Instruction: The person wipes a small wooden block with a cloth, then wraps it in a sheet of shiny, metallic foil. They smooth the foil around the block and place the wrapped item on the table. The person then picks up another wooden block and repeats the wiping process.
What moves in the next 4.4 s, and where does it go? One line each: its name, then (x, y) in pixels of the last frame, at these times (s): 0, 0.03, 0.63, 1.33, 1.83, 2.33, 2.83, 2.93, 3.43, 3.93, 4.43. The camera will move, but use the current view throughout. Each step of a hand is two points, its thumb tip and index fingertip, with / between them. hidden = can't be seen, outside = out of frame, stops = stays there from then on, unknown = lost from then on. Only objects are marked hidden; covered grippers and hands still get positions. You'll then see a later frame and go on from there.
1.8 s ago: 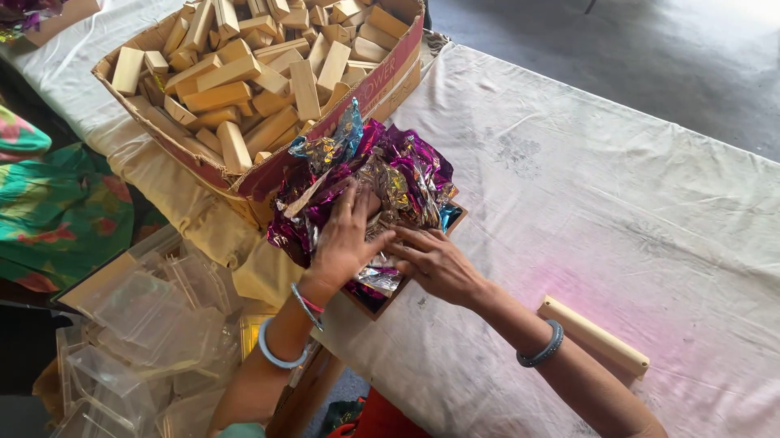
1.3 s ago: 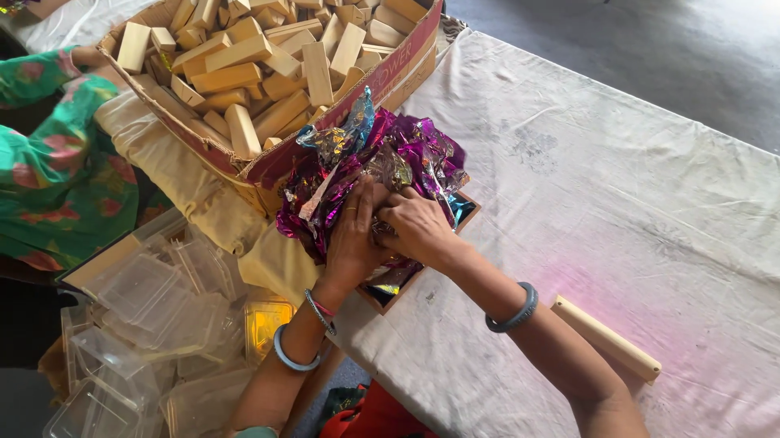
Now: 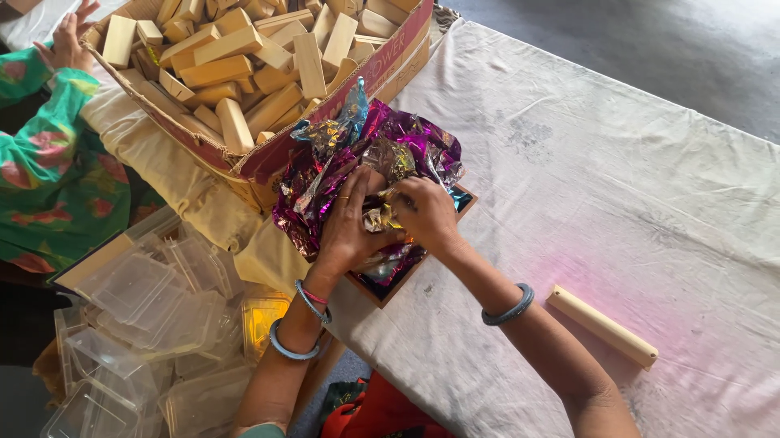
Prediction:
copper and silver foil sheet: (388, 209) (390, 207) (487, 96) (635, 266) (646, 266) (597, 283) (628, 300) (639, 291) (636, 306) (630, 299) (632, 282)
light wooden block: (602, 326) (602, 326) (602, 326) (602, 326) (602, 326) (602, 326) (602, 326) (602, 326) (602, 326) (602, 326) (611, 345)
left hand: (402, 235)/(363, 166) (404, 234)/(363, 166) (366, 205)/(366, 174) (594, 273)/(599, 241) (640, 266)/(637, 277) (587, 261)/(593, 251) (596, 262)/(592, 264) (579, 260)/(580, 262) (649, 269)/(660, 266) (642, 306)/(654, 270) (644, 301)/(657, 265)
right hand: (393, 200)/(391, 190) (395, 196)/(395, 186) (575, 103)/(558, 106) (716, 267)/(703, 271) (735, 295)/(721, 295) (606, 329)/(614, 307) (677, 274)/(686, 259) (682, 281)/(689, 268) (676, 285)/(691, 273) (675, 376)/(680, 381) (616, 373)/(627, 344)

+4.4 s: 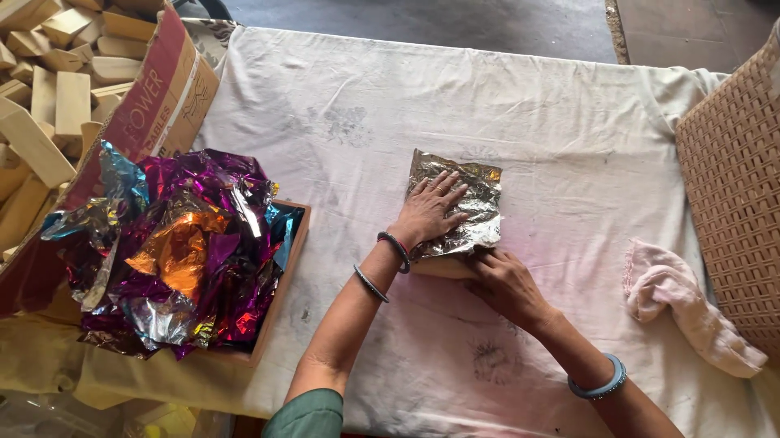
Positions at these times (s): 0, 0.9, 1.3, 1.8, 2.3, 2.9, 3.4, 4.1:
copper and silver foil sheet: (456, 204) (456, 203) (458, 203) (460, 216) (454, 221) (444, 213) (445, 210) (455, 230)
light wooden block: (451, 268) (449, 264) (454, 266) (482, 202) (446, 175) (442, 172) (453, 176) (454, 182)
left hand: (468, 216)/(466, 182) (471, 217)/(469, 181) (473, 222)/(468, 183) (476, 230)/(470, 188) (459, 232)/(449, 198) (429, 178)/(423, 164) (436, 181)/(438, 167) (435, 190)/(440, 164)
right hand: (468, 286)/(466, 259) (465, 282)/(459, 248) (473, 285)/(471, 255) (495, 227)/(495, 199) (457, 191)/(457, 172) (453, 195)/(455, 165) (469, 184)/(477, 148) (471, 196)/(470, 178)

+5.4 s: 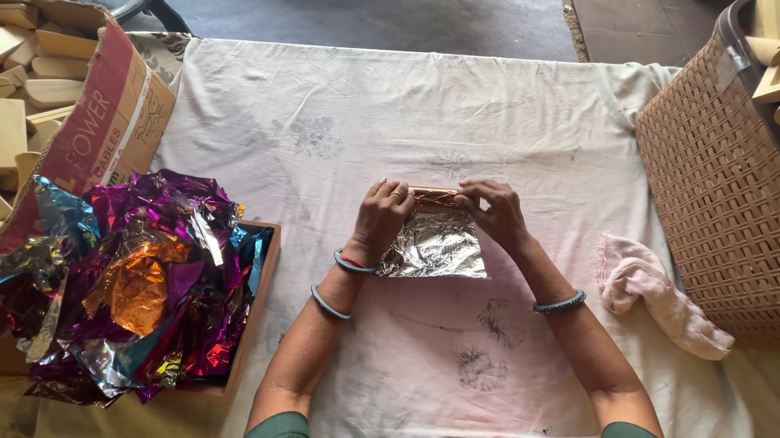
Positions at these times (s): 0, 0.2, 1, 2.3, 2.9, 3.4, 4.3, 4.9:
light wooden block: (433, 197) (430, 198) (426, 197) (426, 203) (420, 196) (425, 205) (422, 208) (425, 220)
left hand: (406, 204)/(410, 192) (407, 207)/(410, 191) (410, 205)/(403, 191) (411, 207)/(409, 190) (383, 208)/(379, 180) (410, 208)/(413, 196) (406, 206)/(405, 202) (410, 220)/(408, 216)
right hand: (455, 200)/(458, 193) (445, 204)/(448, 188) (447, 208)/(450, 192) (442, 215)/(442, 200) (439, 206)/(439, 189) (438, 219)/(437, 203) (438, 218)/(436, 202) (445, 229)/(435, 203)

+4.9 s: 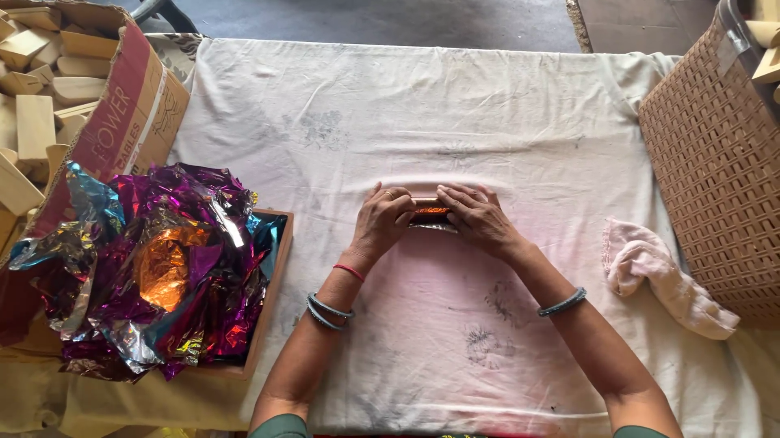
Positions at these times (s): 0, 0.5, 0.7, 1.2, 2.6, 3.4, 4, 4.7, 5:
copper and silver foil sheet: (428, 213) (421, 218) (424, 223) (407, 246) (420, 246) (485, 229) (524, 135) stops
light wooden block: (428, 209) (421, 217) (424, 223) (410, 247) (420, 246) (485, 229) (524, 135) stops
left hand: (413, 210)/(411, 205) (408, 214)/(410, 201) (409, 224)/(410, 215) (384, 232)/(384, 225) (429, 259)/(435, 255) (467, 233)/(485, 198) (495, 138)/(501, 125) stops
right hand: (448, 217)/(438, 192) (435, 225)/(434, 211) (427, 191)/(437, 172) (420, 255)/(415, 234) (427, 291)/(422, 308) (493, 242)/(498, 221) (547, 143)/(554, 127) (546, 153)/(547, 133) (548, 148)/(547, 132)

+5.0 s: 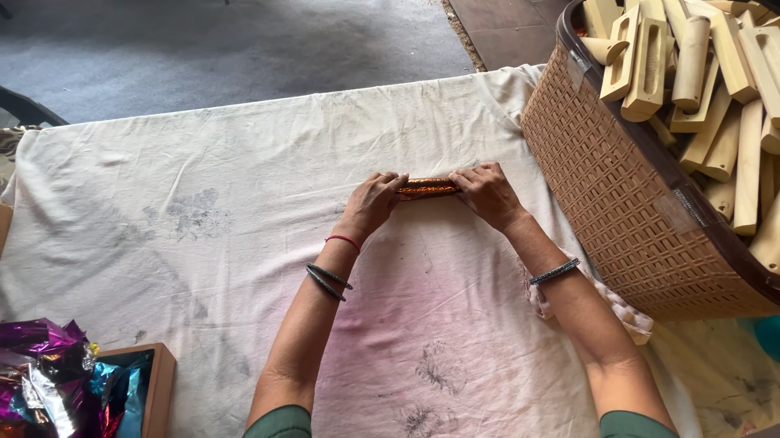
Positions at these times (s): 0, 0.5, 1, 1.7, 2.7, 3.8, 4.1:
left hand: (400, 197)/(407, 176) (395, 202)/(406, 176) (403, 205)/(401, 176) (372, 261)/(363, 220) (372, 353)/(372, 317) (335, 324)/(359, 308) (333, 323)/(361, 305)
right hand: (456, 192)/(451, 176) (457, 197)/(450, 173) (459, 197)/(450, 171) (484, 276)/(481, 238) (753, 118)/(777, 117) (762, 195)/outside (757, 206)/outside

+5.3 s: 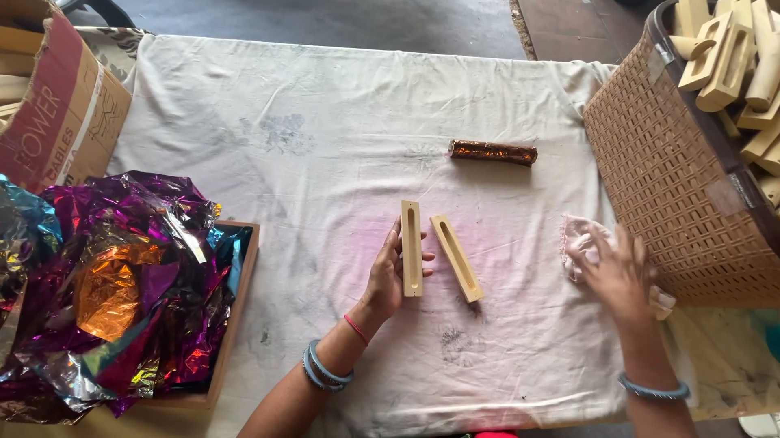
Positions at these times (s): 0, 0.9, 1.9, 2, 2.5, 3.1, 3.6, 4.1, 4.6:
slotted wooden block: (412, 248) (375, 215) (385, 211) (396, 206) (387, 220) (392, 238) (402, 231) (384, 213) (381, 241)
pale pink cloth: (600, 258) (377, 245) (364, 224) (371, 212) (443, 198) (385, 200) (389, 205) (401, 238) (396, 212)
left hand: (392, 232)/(404, 214) (355, 219)/(370, 199) (352, 217)/(389, 216) (360, 221)/(392, 224) (372, 215)/(391, 222) (369, 220)/(401, 227) (374, 226)/(405, 231) (375, 221)/(401, 218) (379, 221)/(400, 220)
right hand: (569, 250)/(588, 224) (386, 276)/(384, 255) (378, 257)/(373, 236) (381, 236)/(380, 216) (456, 161)/(454, 170) (390, 205)/(396, 194) (391, 217)/(383, 204) (375, 273)/(373, 244) (390, 237)/(388, 217)

